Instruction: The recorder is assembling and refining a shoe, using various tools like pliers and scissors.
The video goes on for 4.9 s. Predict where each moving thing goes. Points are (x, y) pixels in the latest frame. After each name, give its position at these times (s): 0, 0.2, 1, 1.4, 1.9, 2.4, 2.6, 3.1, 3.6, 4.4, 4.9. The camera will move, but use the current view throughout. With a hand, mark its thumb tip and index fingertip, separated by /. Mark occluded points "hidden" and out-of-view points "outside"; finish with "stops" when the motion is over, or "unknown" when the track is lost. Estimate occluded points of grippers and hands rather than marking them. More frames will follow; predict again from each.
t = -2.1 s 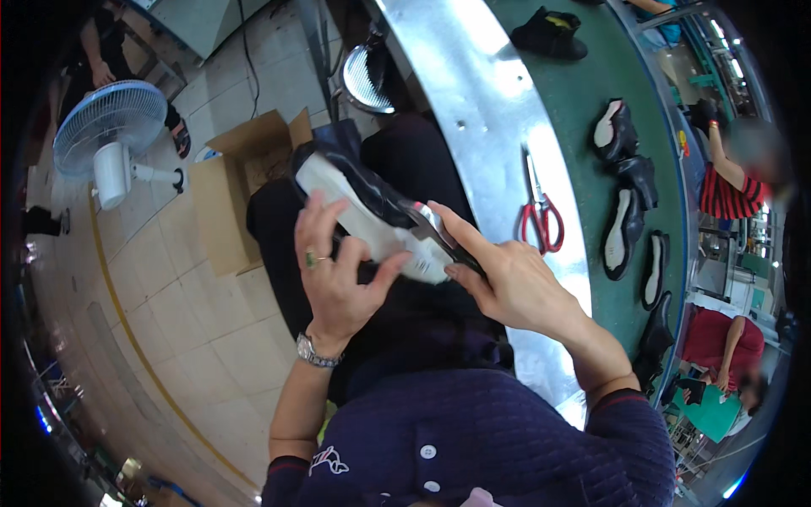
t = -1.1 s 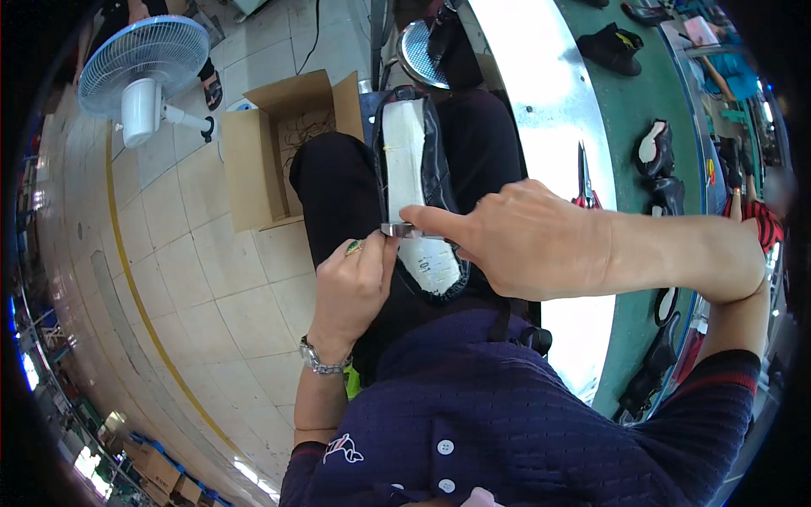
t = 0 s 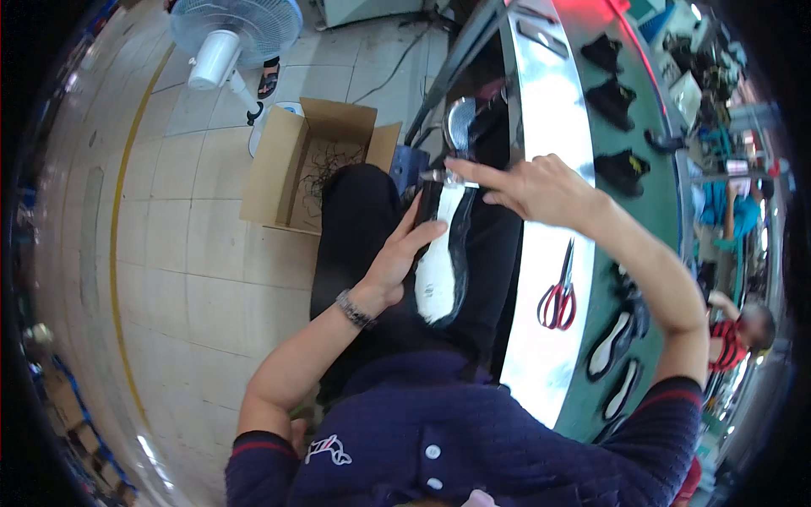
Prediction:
black ankle boot with white insole: (442, 247) (444, 249) (446, 239) (447, 237) (442, 236) (450, 233) (453, 235) (445, 238) (451, 238) (452, 234) (447, 239)
green-handled lasting pliers: (466, 183) (472, 185) (463, 211) (459, 228) (450, 278) (475, 276) (456, 249) (470, 271) (471, 280) (447, 267) (464, 258)
left hand: (443, 224)/(433, 193) (444, 225)/(435, 194) (450, 243)/(431, 198) (449, 249)/(432, 198) (404, 244)/(420, 218) (440, 252)/(425, 212) (447, 263)/(427, 212) (407, 246)/(422, 214) (430, 252)/(430, 219) (447, 288)/(427, 212) (448, 306)/(423, 214)
right hand: (487, 203)/(453, 158) (483, 208)/(458, 157) (478, 240)/(452, 187) (475, 252)/(452, 198) (511, 275)/(433, 271) (511, 287)/(456, 253) (480, 270)/(441, 220) (508, 276)/(457, 244) (508, 278)/(452, 273) (466, 281)/(428, 239) (460, 281)/(428, 229)

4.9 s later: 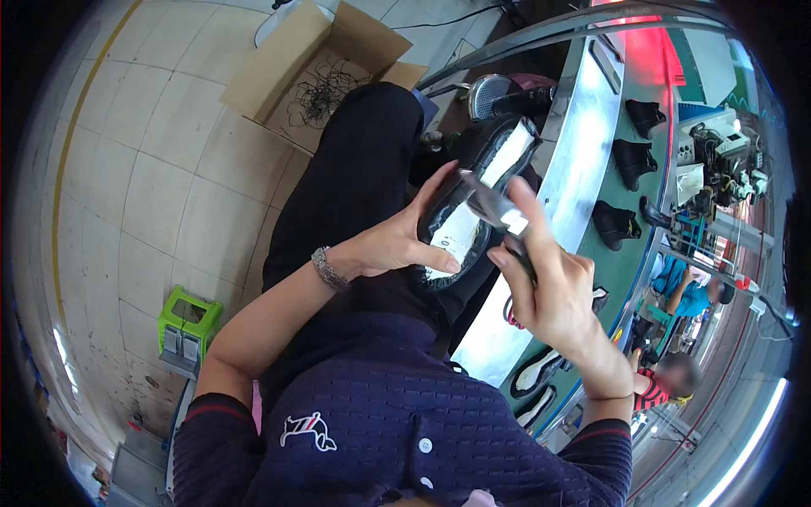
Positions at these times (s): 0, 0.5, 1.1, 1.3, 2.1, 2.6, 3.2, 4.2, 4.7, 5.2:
black ankle boot with white insole: (476, 200) (481, 198) (475, 193) (465, 195) (461, 109) (462, 146) (447, 125) (627, 295) (599, 270) (599, 270)
green-handled lasting pliers: (509, 228) (453, 255) (449, 251) (511, 209) hidden hidden hidden (571, 228) stops
left hand: (457, 271)/(454, 165) (451, 281)/(457, 165) (441, 278)/(442, 162) (462, 235)/(451, 156) (444, 214)/(432, 68) (404, 175)/(475, 90) (413, 103)/outside (692, 352)/(700, 296) (555, 400)/(632, 284) (472, 381)/(621, 214)
right hand: (486, 249)/(493, 183) (489, 274)/(454, 222) (479, 270)/(451, 223) (500, 244)/(516, 187) (551, 215)/(560, 196) (487, 187)/(483, 154) (427, 247)/(453, 153) (630, 309)/(629, 308) (619, 261)/(624, 261) (616, 231)/(612, 235)

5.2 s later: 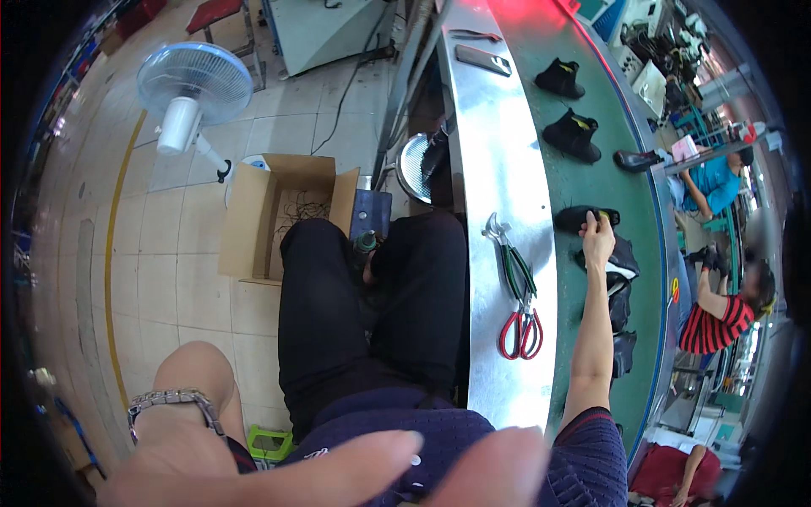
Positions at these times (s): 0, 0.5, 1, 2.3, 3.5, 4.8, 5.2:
black ankle boot with white insole: (585, 218) (566, 264) (395, 264) (375, 256) (378, 267) (374, 273) (373, 274)
green-handled lasting pliers: (508, 257) (508, 257) hidden (424, 256) (429, 247) (436, 235) (421, 197)
left hand: (263, 455)/(220, 380) (301, 423)/(283, 326) (381, 333)/(373, 226) (384, 230)/(371, 201) (384, 214)/(389, 204) (382, 208)/(390, 196) (379, 206)/(386, 188)
right hand: (593, 214)/(595, 218) (654, 221)/(635, 229) (454, 187)/(441, 185) (421, 259)/(415, 232) (441, 272)/(429, 226) (443, 259)/(432, 211) (430, 228)/(412, 167)

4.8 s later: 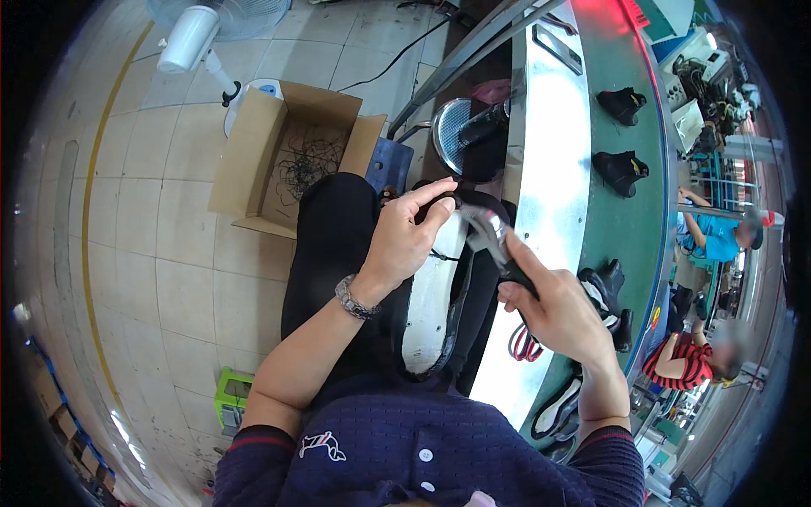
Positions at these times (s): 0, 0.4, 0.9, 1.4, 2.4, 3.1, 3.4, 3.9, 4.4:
green-handled lasting pliers: (501, 251) (506, 214) (480, 228) (504, 228) (540, 252) (540, 252) (540, 252) (540, 252) (541, 240)
red-handled scissors: (528, 332) (528, 332) (528, 332) (528, 332) (539, 340) (474, 337) (535, 337) (538, 333) (546, 330)
black thread: (444, 256) (444, 256) (444, 256) (444, 256) (444, 256) (440, 249) (444, 251) (474, 248) hidden
left hand: (448, 204)/(454, 188) (446, 201)/(453, 179) (442, 211)/(455, 186) (440, 214)/(453, 184) (446, 240)/(433, 179) (428, 252)/(417, 250) (428, 244)/(420, 251) (357, 269)/(364, 280) (302, 159)/(290, 128)
right hand: (507, 284)/(506, 228) (506, 252)/(514, 184) (489, 253)/(513, 188) (499, 257)/(516, 201) (522, 355)/(523, 347) (466, 357)/(449, 380) (506, 338)/(509, 341) (528, 342)/(540, 338) (526, 247)/(550, 237)

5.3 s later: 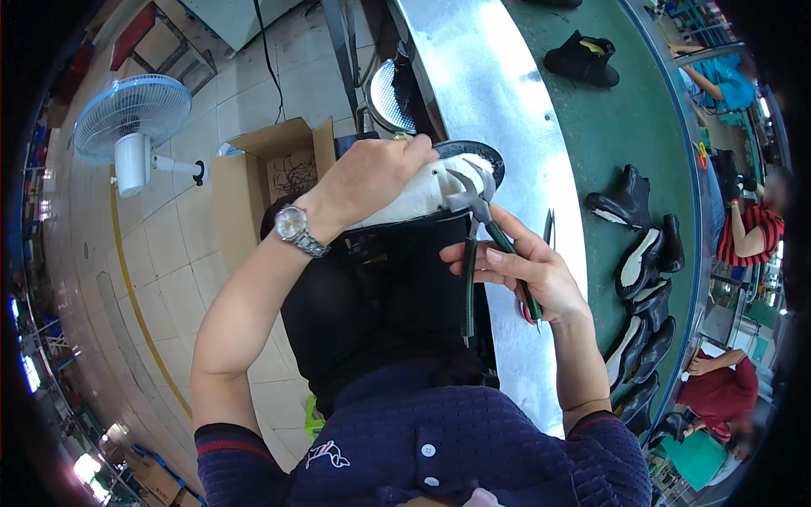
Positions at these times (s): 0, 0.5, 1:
black ankle boot with white insole: (418, 188) (411, 193) (394, 196)
green-handled lasting pliers: (488, 241) (488, 225) (487, 200)
left hand: (433, 167)/(422, 155) (445, 140)/(439, 138) (439, 221)/(419, 134)
right hand: (491, 251)/(478, 203) (490, 214)/(475, 180) (498, 222)/(488, 164)

